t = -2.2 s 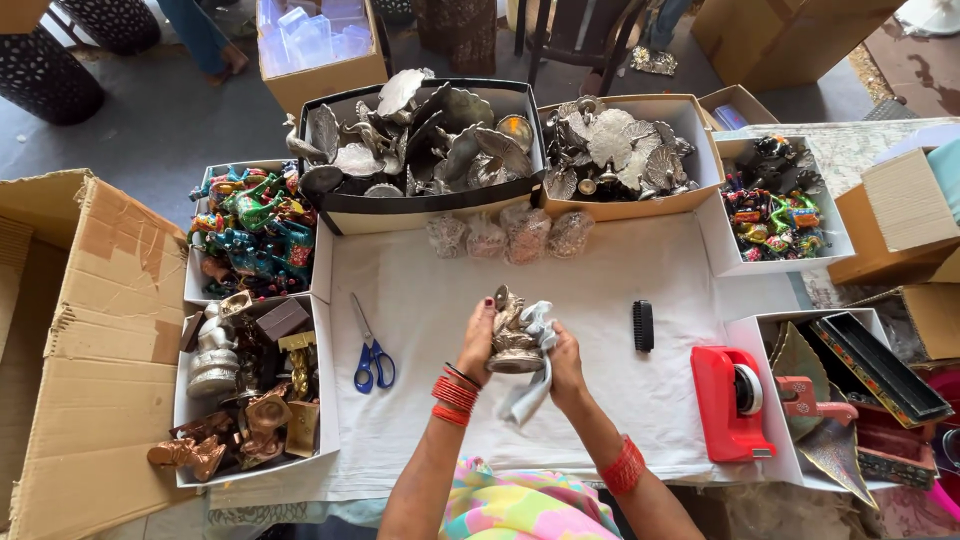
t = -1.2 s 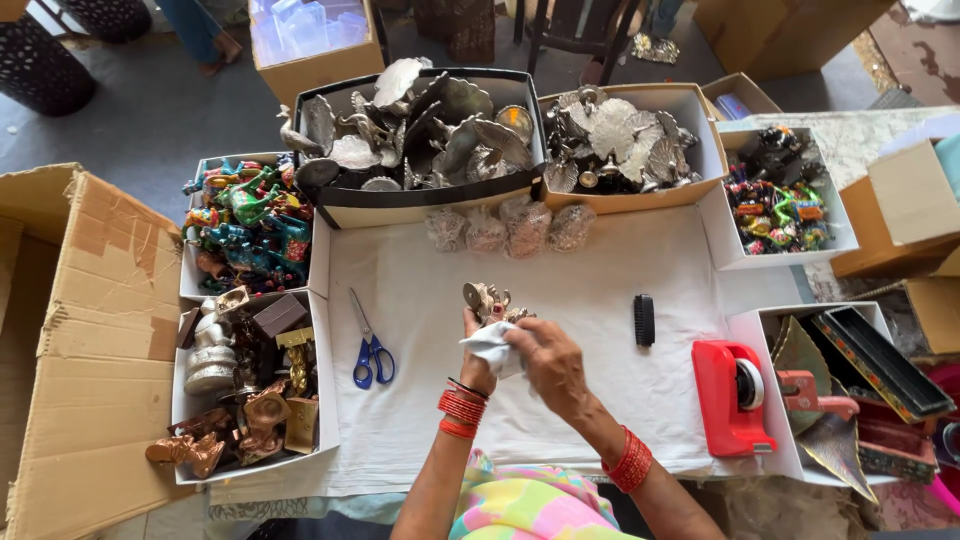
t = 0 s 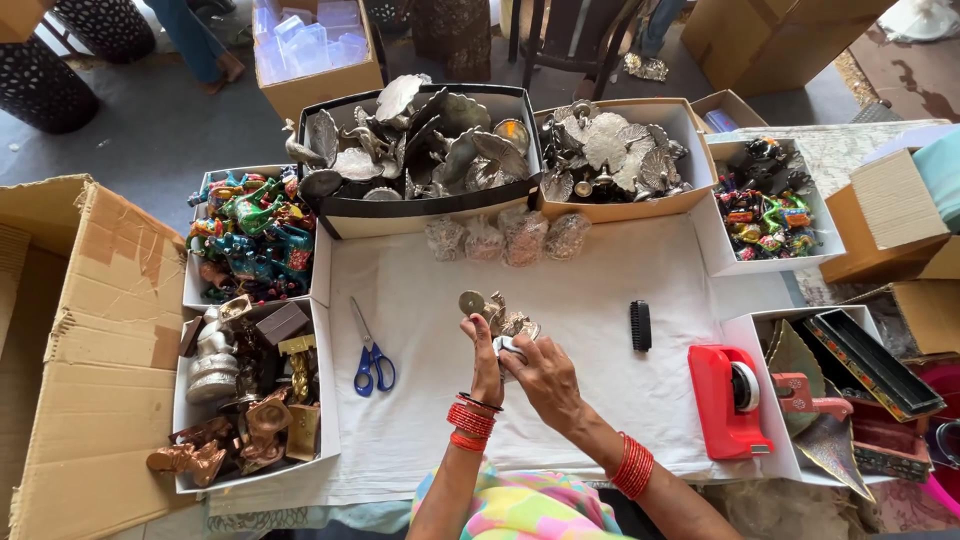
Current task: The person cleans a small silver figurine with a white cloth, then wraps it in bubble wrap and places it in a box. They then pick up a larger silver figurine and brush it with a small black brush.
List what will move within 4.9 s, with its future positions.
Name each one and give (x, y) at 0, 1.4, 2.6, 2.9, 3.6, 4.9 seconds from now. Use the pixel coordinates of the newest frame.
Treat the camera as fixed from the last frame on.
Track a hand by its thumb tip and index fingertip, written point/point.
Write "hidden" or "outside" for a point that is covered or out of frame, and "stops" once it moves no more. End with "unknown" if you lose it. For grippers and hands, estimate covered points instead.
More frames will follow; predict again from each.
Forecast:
small silver figurine: (497, 318) (501, 340) (507, 315) (516, 322) (513, 315) (530, 342)
white cloth: (507, 349) (530, 327) (517, 373) (587, 314) (559, 359) (513, 309)
left hand: (470, 320)/(484, 310) (485, 320)/(505, 313) (508, 311)/(500, 306) (514, 312)/(513, 306) (504, 309)/(516, 299) (514, 323)/(536, 315)
right hand: (516, 368)/(504, 354) (542, 343)/(562, 315) (536, 334)/(529, 319) (552, 341)/(534, 331) (571, 346)/(552, 330) (550, 337)/(537, 311)

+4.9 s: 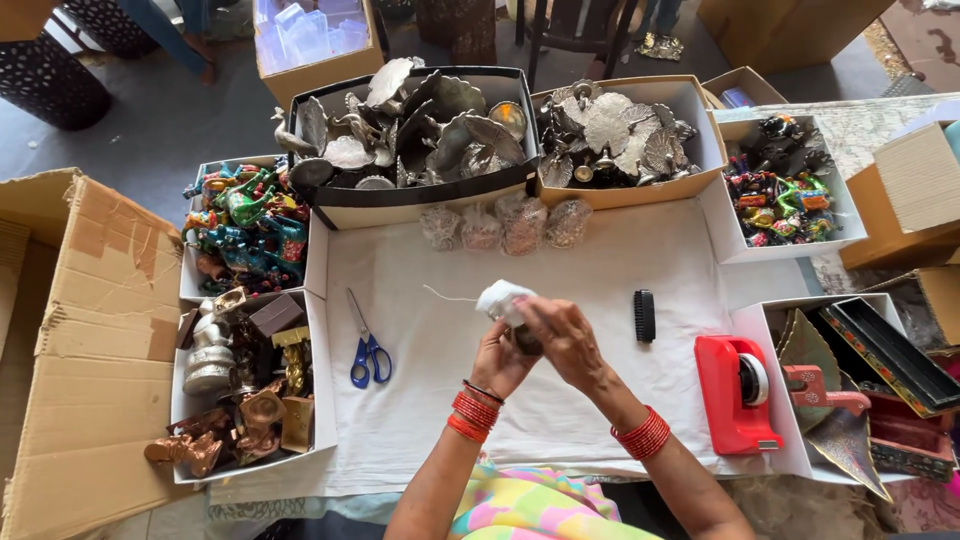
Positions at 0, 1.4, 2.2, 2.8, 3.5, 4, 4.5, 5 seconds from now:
small silver figurine: (523, 334) (496, 321) (507, 309) stops
white cloth: (504, 301) (629, 358) stops
bubble wrap sheet: hidden hidden outside (830, 524) (525, 359) (504, 318) (491, 338) (485, 318)
left hand: (504, 316)/(527, 307) (472, 331)/(485, 294) (460, 373)/(457, 341) (460, 371)/(459, 338) (506, 352)/(508, 349) (498, 333)/(505, 340) (429, 323)/(444, 320) (434, 341)/(464, 321)
right hand: (537, 330)/(521, 303) (513, 382)/(513, 339) (744, 506)/(767, 504) outside/(866, 531) (566, 340)/(563, 326) (518, 352)/(534, 318) (556, 323)/(544, 320) (548, 325)/(546, 320)

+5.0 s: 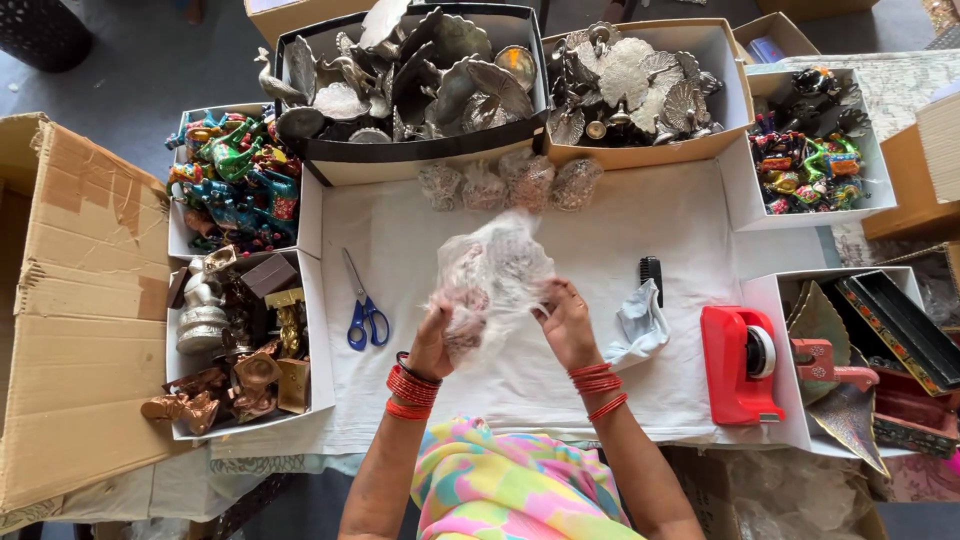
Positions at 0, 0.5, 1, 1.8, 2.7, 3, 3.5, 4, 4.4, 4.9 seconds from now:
bubble wrap sheet: (492, 279) (484, 294) (454, 261) (426, 278) (476, 311) (497, 343) (482, 312) (528, 225) (509, 261) (503, 274)
left hand: (437, 301)/(469, 282) (428, 304)/(424, 280) (376, 277)/(415, 246) (477, 293)/(475, 277) (457, 322)/(504, 330) (474, 329)/(515, 343) (444, 300)/(454, 293) (471, 205)/(490, 204) (455, 236)/(478, 233) (473, 265)/(470, 261)
right hand: (557, 289)/(555, 284) (589, 268)/(583, 267) (584, 268)/(574, 267) (523, 307)/(505, 301) (547, 296)/(490, 312) (529, 307)/(492, 309) (530, 322)/(514, 320) (593, 240)/(603, 223) (562, 274)/(563, 251) (548, 287)/(549, 266)

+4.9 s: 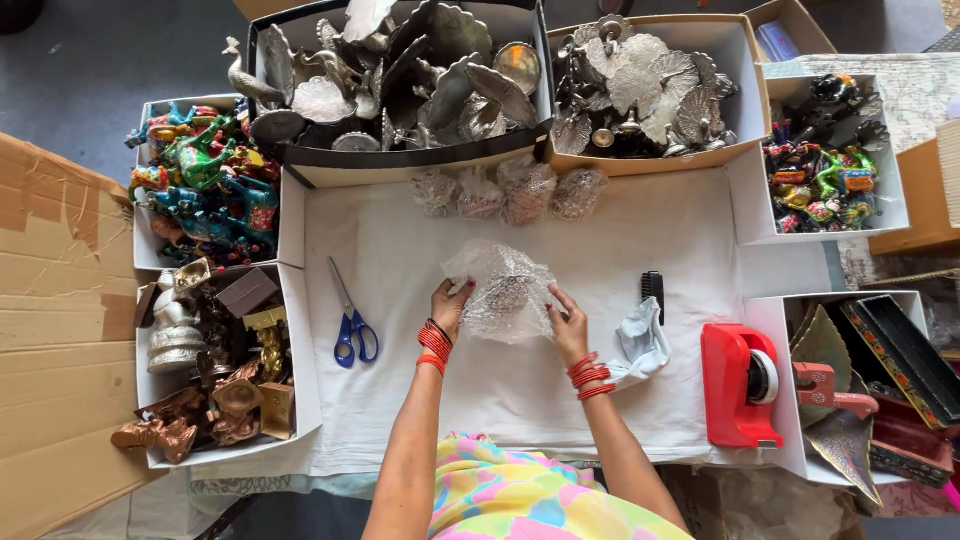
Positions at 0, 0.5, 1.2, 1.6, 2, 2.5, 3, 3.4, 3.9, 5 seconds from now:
small silver figurine: (509, 291) (509, 291) (520, 286) (516, 293) (515, 294) (518, 302) (540, 268) (541, 260) (544, 277) (537, 304)
bubble wrap sheet: (502, 291) (502, 289) (520, 286) (516, 297) (515, 299) (517, 306) (540, 273) (539, 261) (544, 274) (555, 300)
left hand: (472, 282)/(468, 276) (462, 277)/(429, 266) (521, 324)/(512, 247) (501, 320)/(499, 256) (498, 318)/(504, 269) (510, 327)/(506, 282) (524, 314)/(524, 267) (538, 305)/(526, 255) (538, 334)/(538, 284) (530, 351)/(522, 296)
right hand: (550, 306)/(551, 284) (545, 312)/(540, 286) (526, 304)/(529, 271) (553, 295)/(534, 274) (546, 298)/(535, 280) (538, 307)/(528, 285) (576, 286)/(574, 265) (576, 315)/(589, 279) (561, 313)/(573, 306) (599, 335)/(601, 319)

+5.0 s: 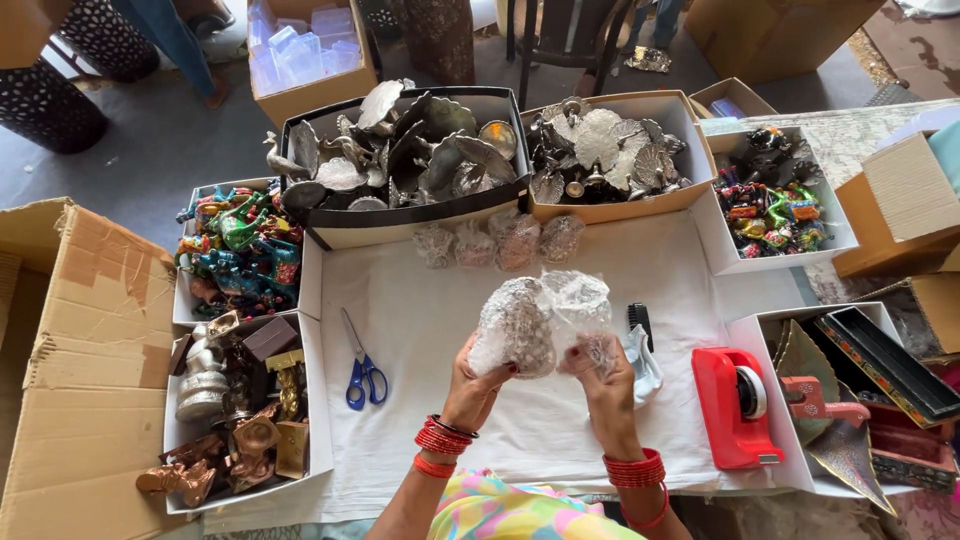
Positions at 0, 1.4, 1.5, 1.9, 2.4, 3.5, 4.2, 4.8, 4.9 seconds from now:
small silver figurine: (516, 328) (525, 374) (528, 378) (535, 378) (549, 381) (559, 375) (569, 383) stops
bubble wrap sheet: (533, 324) (528, 368) (530, 375) (532, 378) (545, 381) (548, 373) stops
left hand: (513, 369)/(503, 323) (513, 412)/(508, 365) (518, 416)/(518, 371) (520, 417)/(523, 369) (528, 415)/(531, 369) (497, 350)/(498, 353) (482, 378)/(482, 330) (500, 386)/(469, 347) (505, 373)/(473, 350)
right hand: (574, 352)/(576, 341) (566, 380)/(627, 319) (550, 385)/(588, 331) (553, 403)/(549, 363) (618, 451)/(560, 370) (546, 402)/(556, 362) (558, 409)/(569, 368) stops

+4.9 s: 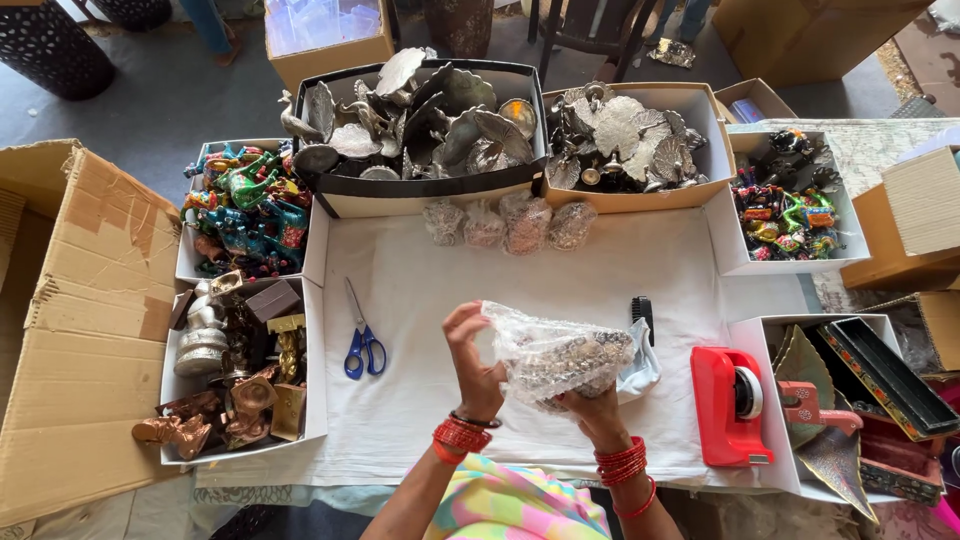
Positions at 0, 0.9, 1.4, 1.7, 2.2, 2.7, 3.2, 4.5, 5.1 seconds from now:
small silver figurine: (578, 363) (569, 366) (569, 352) (572, 349) (577, 341) (576, 340) (549, 313) (528, 327) (507, 317)
bubble wrap sheet: (558, 354) (555, 366) (557, 352) (560, 348) (568, 337) (576, 340) (550, 311) (528, 325) (506, 314)
left hand: (515, 347)/(485, 321) (532, 347)/(522, 346) (537, 371)/(544, 357) (540, 367)/(537, 345) (500, 366)/(476, 333) (586, 388)/(540, 311) (564, 356)/(539, 305) (550, 366)/(539, 335) (510, 337)/(530, 324)
right hand: (559, 393)/(574, 355) (551, 392)/(564, 338) (556, 366)/(574, 326) (554, 357)/(569, 324) (564, 350)/(582, 325) (563, 352)/(579, 324) (548, 346)/(555, 296) (547, 376)/(539, 326) (521, 361)/(536, 315)

